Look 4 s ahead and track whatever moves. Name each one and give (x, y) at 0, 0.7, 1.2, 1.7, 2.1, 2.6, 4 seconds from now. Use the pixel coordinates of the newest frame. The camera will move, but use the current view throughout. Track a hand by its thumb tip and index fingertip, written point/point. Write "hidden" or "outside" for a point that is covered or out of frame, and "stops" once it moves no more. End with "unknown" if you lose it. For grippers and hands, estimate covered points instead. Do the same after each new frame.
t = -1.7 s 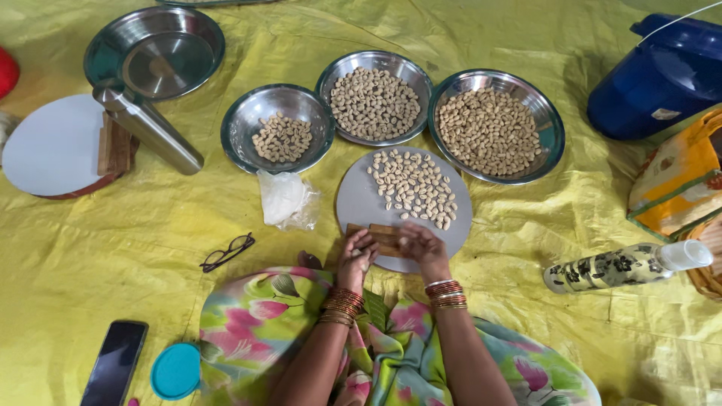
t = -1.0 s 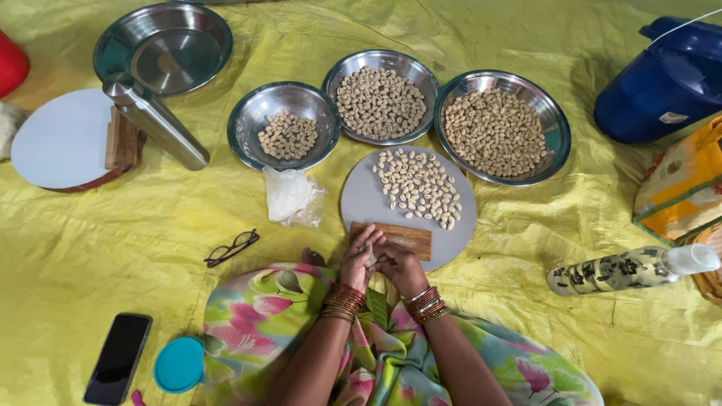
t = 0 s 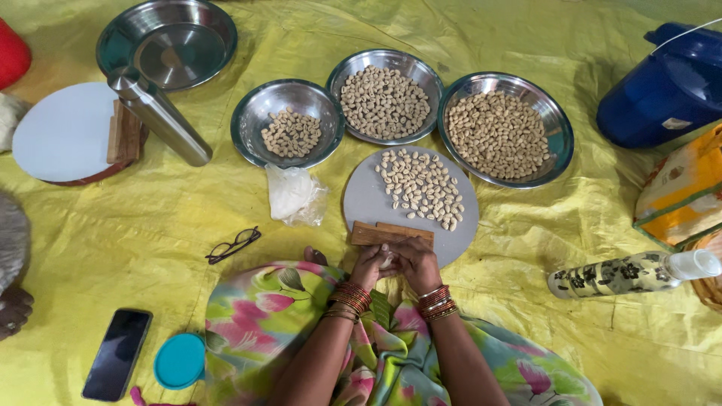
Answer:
lump of pale dough: (387, 258) (387, 258) (389, 251) (381, 260) (374, 260) (369, 256) (348, 252)
left hand: (384, 246)/(394, 250) (383, 244)/(394, 252) (388, 246)/(394, 251) (384, 252)/(386, 252) (377, 249)/(378, 252) (380, 256)/(376, 247) (360, 246)/(348, 235)
right hand: (399, 254)/(390, 245) (401, 253)/(392, 243) (403, 251)/(394, 242) (412, 247)/(401, 236) (434, 234)/(432, 227) (436, 236)/(437, 228) (431, 231)/(422, 233)

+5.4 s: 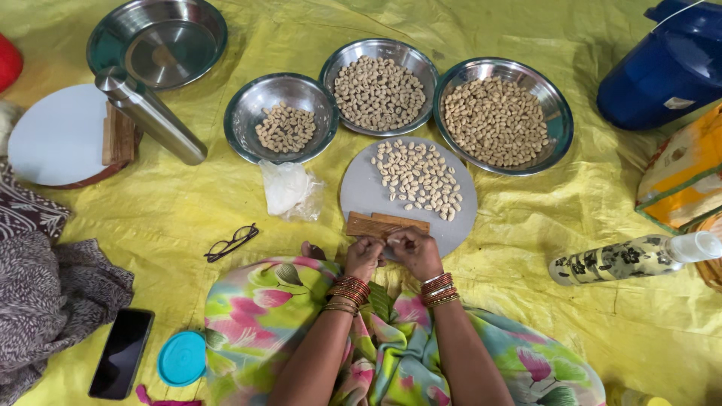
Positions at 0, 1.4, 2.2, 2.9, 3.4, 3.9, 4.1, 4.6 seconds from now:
small dough piece: hidden (417, 233) (413, 233) (401, 239) (405, 238) (409, 238) (413, 239) (418, 239)
left hand: (382, 244)/(382, 245) (359, 236)/(350, 232) (367, 234)/(369, 237) (367, 232)/(369, 237) (366, 233)/(368, 239) (366, 233)/(368, 238) (366, 234)/(369, 240) (359, 230)/(356, 249)
right hand: (394, 245)/(393, 237) (421, 232)/(417, 228) (414, 235)/(411, 229) (404, 242)/(403, 235) (410, 240)/(409, 235) (416, 240)/(414, 236) (418, 239)/(417, 237) (427, 238)/(422, 235)

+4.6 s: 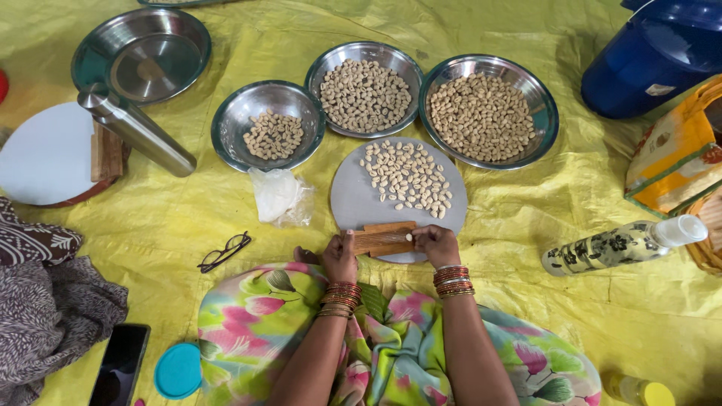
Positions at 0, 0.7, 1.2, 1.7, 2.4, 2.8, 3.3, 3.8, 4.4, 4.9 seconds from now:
lump of pale dough: hidden hidden (350, 243) (371, 252) (380, 256) (380, 255) (371, 252) (373, 256) hidden hidden
left hand: (349, 232)/(348, 251) (355, 241)/(336, 236) (361, 246)/(351, 227) (372, 241)/(378, 228) (378, 249)/(387, 249) (379, 244)/(387, 248) (374, 242)/(374, 247) (380, 246)/(377, 233) (351, 240)/(347, 231) (353, 239)/(341, 236)
right hand: (419, 236)/(414, 234) (413, 228)/(405, 225) (395, 230)/(389, 219) (378, 251)/(372, 241) (390, 251)/(382, 242) (390, 244)/(383, 240) (402, 232)/(396, 228) (432, 216)/(433, 215) (432, 220)/(428, 214) (426, 219)/(424, 217)

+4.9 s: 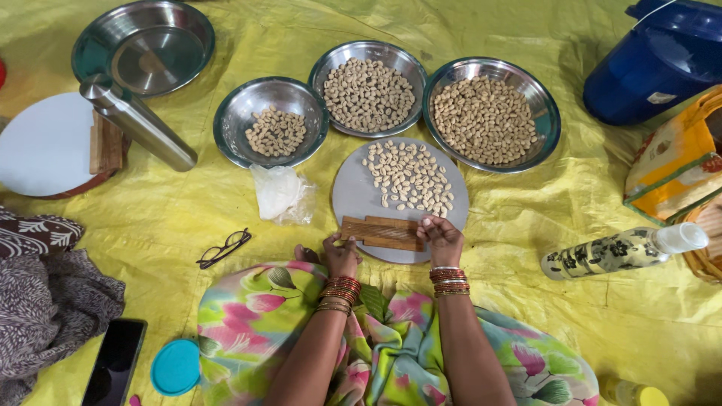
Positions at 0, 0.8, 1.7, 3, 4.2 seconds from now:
small dough piece: (426, 222) (415, 229) (413, 233) (409, 232) (398, 238)
left hand: (353, 238)/(341, 235) (355, 232)/(348, 247) stops
right hand: (427, 220)/(425, 218) (419, 228)/(417, 222) (412, 231)/(409, 226) (411, 231)/(409, 229) (404, 239)/(402, 234)

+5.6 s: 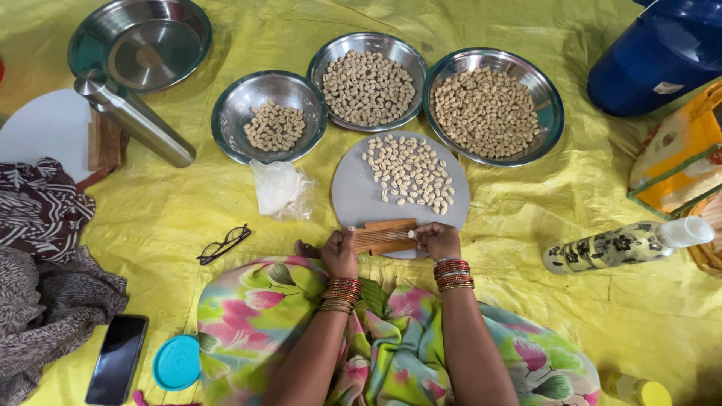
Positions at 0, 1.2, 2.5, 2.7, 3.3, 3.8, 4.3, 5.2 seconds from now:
small dough piece: (411, 233) (411, 208) hidden hidden hidden hidden hidden hidden
left hand: (351, 228)/(347, 248) (362, 234)/(355, 245) (374, 238)/(388, 243) (377, 236)/(388, 245) (381, 241)/(385, 249) (384, 254)/(384, 233) (364, 237)/(367, 231) (361, 239)/(349, 232)
right hand: (420, 234)/(417, 232) (431, 212)/(422, 205) (387, 247)/(379, 237) (391, 246)/(381, 237) (410, 229)/(406, 218) (424, 220)/(422, 217) (420, 219)/(418, 216) (420, 218)/(416, 221)

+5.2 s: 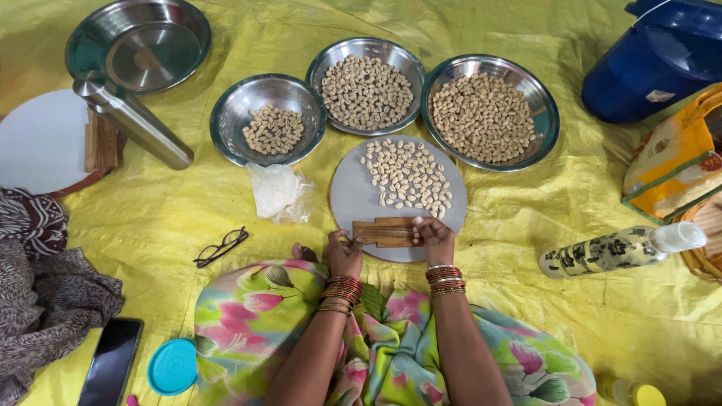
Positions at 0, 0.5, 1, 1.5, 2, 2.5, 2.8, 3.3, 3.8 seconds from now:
ridged wooden shaping board: (390, 231) (390, 231) (390, 231) (389, 233) (385, 240) (375, 237) stops
small dough piece: (417, 221) (420, 225) (419, 221) (423, 222) (412, 228) (388, 234) (373, 239) (377, 239) (383, 238)
left hand: (359, 241)/(347, 233) (359, 240)/(346, 233) (358, 240)/(346, 233) (358, 238)/(348, 236) (361, 231)/(361, 235) (360, 231)/(358, 244) stops
right hand: (418, 219)/(414, 223) (421, 224)/(417, 218) (423, 223)/(422, 222) (424, 223)/(422, 221) (413, 229)/(411, 226) (385, 241)/(381, 235) (377, 240)/(373, 233) (380, 240)/(380, 234) (388, 240)/(387, 234)

